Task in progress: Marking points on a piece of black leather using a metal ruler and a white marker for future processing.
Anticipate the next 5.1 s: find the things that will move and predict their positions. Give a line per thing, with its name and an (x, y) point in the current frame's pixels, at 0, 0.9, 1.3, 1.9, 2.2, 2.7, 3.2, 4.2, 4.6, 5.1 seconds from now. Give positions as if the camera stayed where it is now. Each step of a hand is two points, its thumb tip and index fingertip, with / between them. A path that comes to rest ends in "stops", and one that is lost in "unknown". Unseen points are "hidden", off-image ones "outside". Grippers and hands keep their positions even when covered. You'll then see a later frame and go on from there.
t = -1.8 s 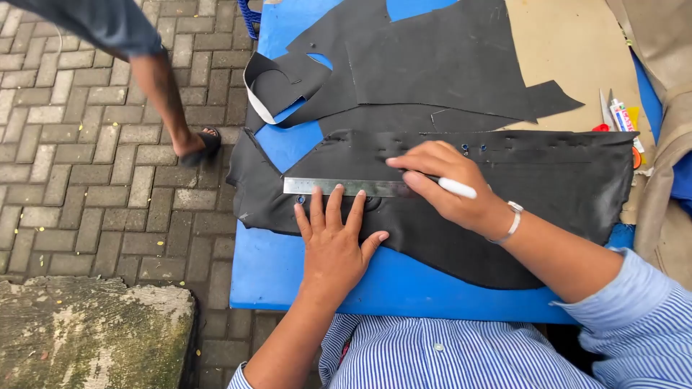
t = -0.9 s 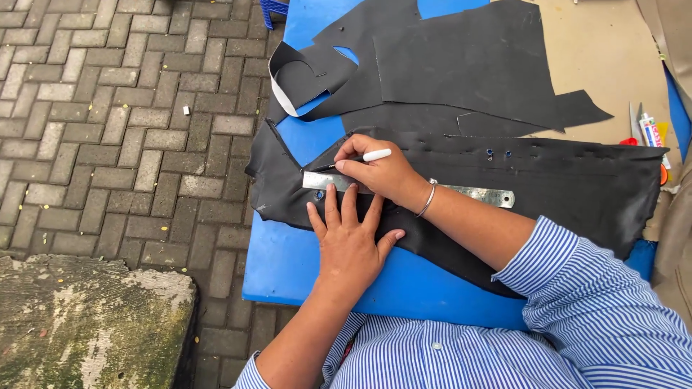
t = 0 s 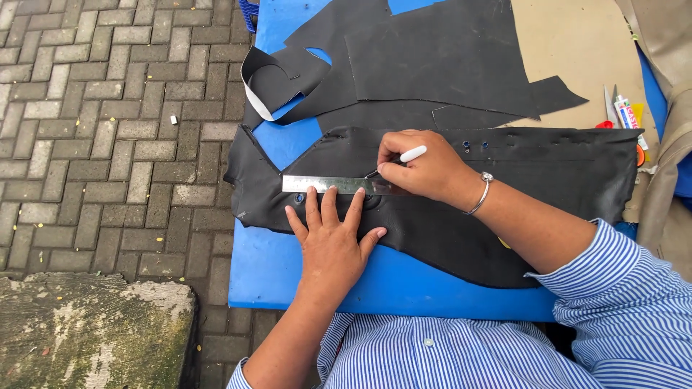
metal ruler: (389, 187) (423, 187) (422, 186) (426, 187) (428, 187) (479, 188) (485, 189) (500, 189) (521, 190) (521, 190)
black marker with white cap: (395, 163) (386, 166) (403, 166) (478, 165) (481, 168) (478, 167) (493, 166) (581, 169) (635, 162) (602, 154)
left hand: (383, 230)/(360, 195) (422, 232)/(392, 197) (419, 230)/(392, 196) (420, 227)/(394, 194) (426, 228)/(396, 195) (480, 237)/(447, 197) (484, 233)/(452, 194) (496, 237)/(464, 197) (519, 238)/(487, 197) (519, 239)/(490, 198)
right hand: (382, 165)/(386, 167) (374, 168)/(387, 169) (390, 168)/(402, 171) (463, 165)/(472, 169) (469, 168)/(476, 172) (466, 168)/(476, 173) (480, 166)/(489, 172) (567, 166)/(574, 173) (612, 149)/(598, 144) (574, 155)/(570, 154)

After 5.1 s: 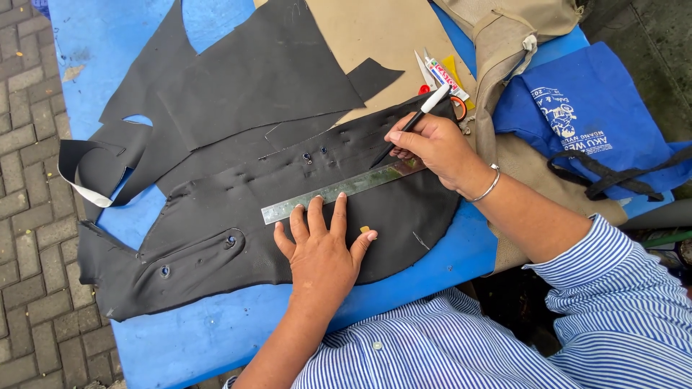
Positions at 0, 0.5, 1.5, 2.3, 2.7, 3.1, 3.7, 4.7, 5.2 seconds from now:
metal ruler: (361, 182) (361, 182) (361, 182) (361, 183) (361, 182) (361, 181) (363, 183) (362, 183) (292, 211)
black marker with white cap: (411, 124) (409, 128) (411, 121) (409, 121) (408, 126) (431, 121) (452, 123) (493, 100) (316, 160)
left hand: (372, 230)/(341, 198) (371, 230)/(340, 197) (371, 230)/(341, 197) (371, 230)/(339, 198) (371, 231)/(339, 199) (371, 230)/(340, 198) (371, 230)/(340, 199) (369, 231)/(337, 199) (294, 257)/(262, 228)
right hand: (388, 134)/(387, 133) (386, 142)/(384, 139) (403, 118)/(387, 124) (396, 130)/(382, 129) (397, 135)/(386, 136) (415, 132)/(407, 129) (433, 133)/(431, 126) (458, 111)/(457, 104) (299, 160)/(286, 157)

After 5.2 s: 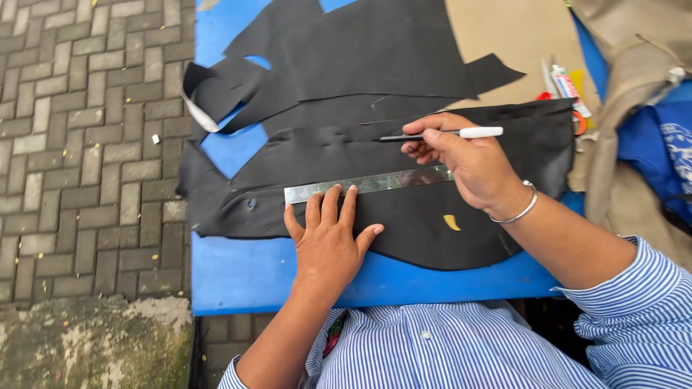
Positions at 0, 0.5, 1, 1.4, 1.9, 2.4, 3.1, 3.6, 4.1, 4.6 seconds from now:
metal ruler: (388, 180) (339, 190) (335, 192) (336, 193) (337, 193) (338, 195) (337, 197) (337, 197) (337, 197) (355, 199)
black marker with white cap: (441, 135) (298, 172) (289, 166) (296, 180) (297, 178) (289, 166) (275, 174) (297, 176) (363, 167) (379, 166)
left hand: (380, 224)/(352, 190) (329, 233)/(303, 204) (329, 235)/(303, 205) (332, 235)/(303, 206) (334, 235)/(304, 205) (333, 235)/(304, 206) (330, 237)/(309, 205) (330, 236)/(308, 206) (330, 235)/(310, 206) (349, 238)/(326, 207)
right hand: (426, 130)/(409, 126) (285, 182)/(280, 173) (283, 170)/(276, 164) (294, 181)/(285, 176) (301, 172)/(288, 171) (283, 165)/(276, 162) (266, 181)/(260, 174) (286, 185)/(280, 180) (352, 171)/(346, 169) (368, 170)/(360, 165)

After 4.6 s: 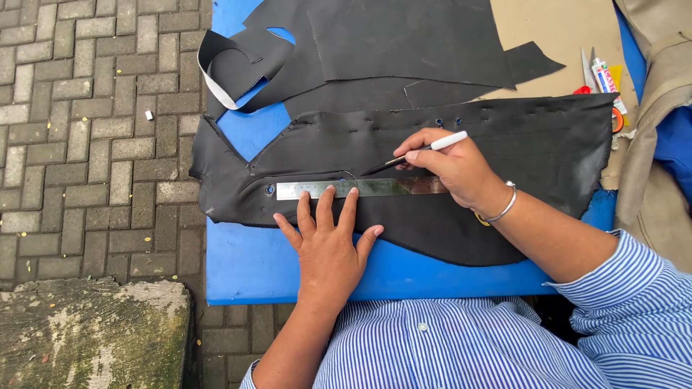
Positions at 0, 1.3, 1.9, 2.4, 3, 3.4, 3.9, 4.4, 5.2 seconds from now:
metal ruler: (385, 187) (389, 183) (440, 183) (446, 179) (443, 180) (448, 180) (466, 179) (478, 179) (482, 177)
black marker with white cap: (418, 152) (507, 149) (522, 154) (507, 155) (522, 153) (573, 150) (576, 152) (583, 154) (669, 146)
left hand: (378, 227)/(354, 194) (382, 224)/(357, 190) (430, 228)/(409, 188) (436, 225)/(414, 184) (432, 225)/(412, 187) (433, 225)/(414, 187) (453, 226)/(433, 187) (466, 226)/(446, 185) (465, 224)/(445, 184)
right hand: (406, 157)/(397, 151) (494, 150)/(488, 145) (511, 155)/(502, 150) (496, 154)/(486, 148) (508, 154)/(500, 150) (560, 148)/(552, 144) (565, 150)/(552, 152) (572, 153)/(559, 154) (640, 144)/(627, 139)

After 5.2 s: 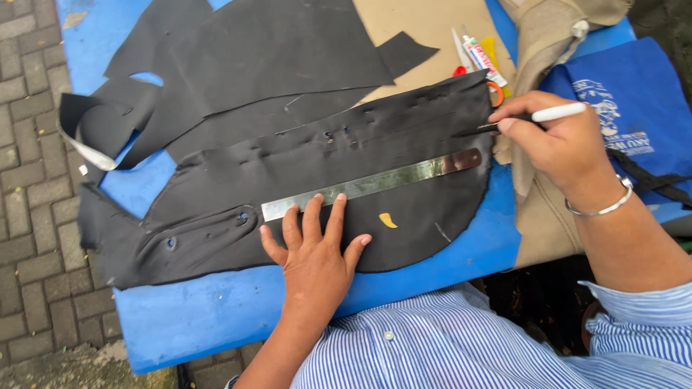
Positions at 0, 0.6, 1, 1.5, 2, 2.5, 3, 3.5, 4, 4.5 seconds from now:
metal ruler: (373, 184) (297, 219) (269, 230) (264, 232) (265, 232) (269, 231) (311, 224) (335, 208) (340, 207) (349, 204)
black marker with white cap: (530, 118) (279, 190) (191, 226) (196, 228) (251, 210) (321, 189) (321, 191) (316, 197) (395, 171) (417, 163)
left hand: (366, 235)/(339, 198) (290, 272)/(264, 236) (263, 282)/(236, 248) (262, 282)/(233, 250) (262, 282)/(234, 250) (264, 282)/(238, 249) (307, 276)/(280, 240) (328, 260)/(302, 225) (331, 261)/(306, 225) (343, 257)/(316, 222)
right hand: (506, 121)/(494, 117) (267, 201)/(258, 190) (184, 232)/(175, 226) (188, 237)/(182, 231) (243, 220)/(240, 217) (315, 195)/(310, 195) (313, 198)/(310, 195) (313, 199)/(309, 198) (390, 176)/(386, 175) (414, 167)/(406, 169)

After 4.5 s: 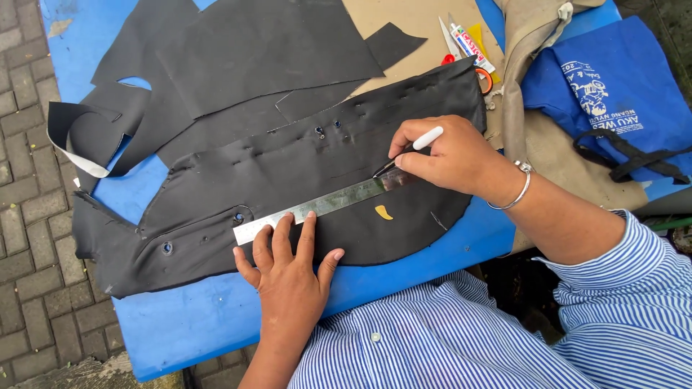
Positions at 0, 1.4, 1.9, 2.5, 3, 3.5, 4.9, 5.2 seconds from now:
metal ruler: (343, 198) (381, 185) (380, 186) (299, 187) (291, 186) (256, 191) stops
black marker with white cap: (408, 152) (466, 142) (492, 136) (303, 155) (200, 186) (174, 193) (192, 186) (238, 168)
left hand: (340, 251)/(310, 218) (427, 237)/(394, 191) (421, 239)/(390, 192) (335, 236)/(307, 190) (326, 238)/(299, 195) (287, 240)/(265, 204) (285, 243)/(258, 203) (285, 243)/(258, 203)
right hand: (405, 157)/(397, 159) (453, 146)/(452, 144) (477, 138)/(469, 133) (289, 164)/(284, 153) (194, 193)/(187, 190) (168, 199)/(162, 197) (189, 192)/(185, 190) (231, 177)/(229, 174)

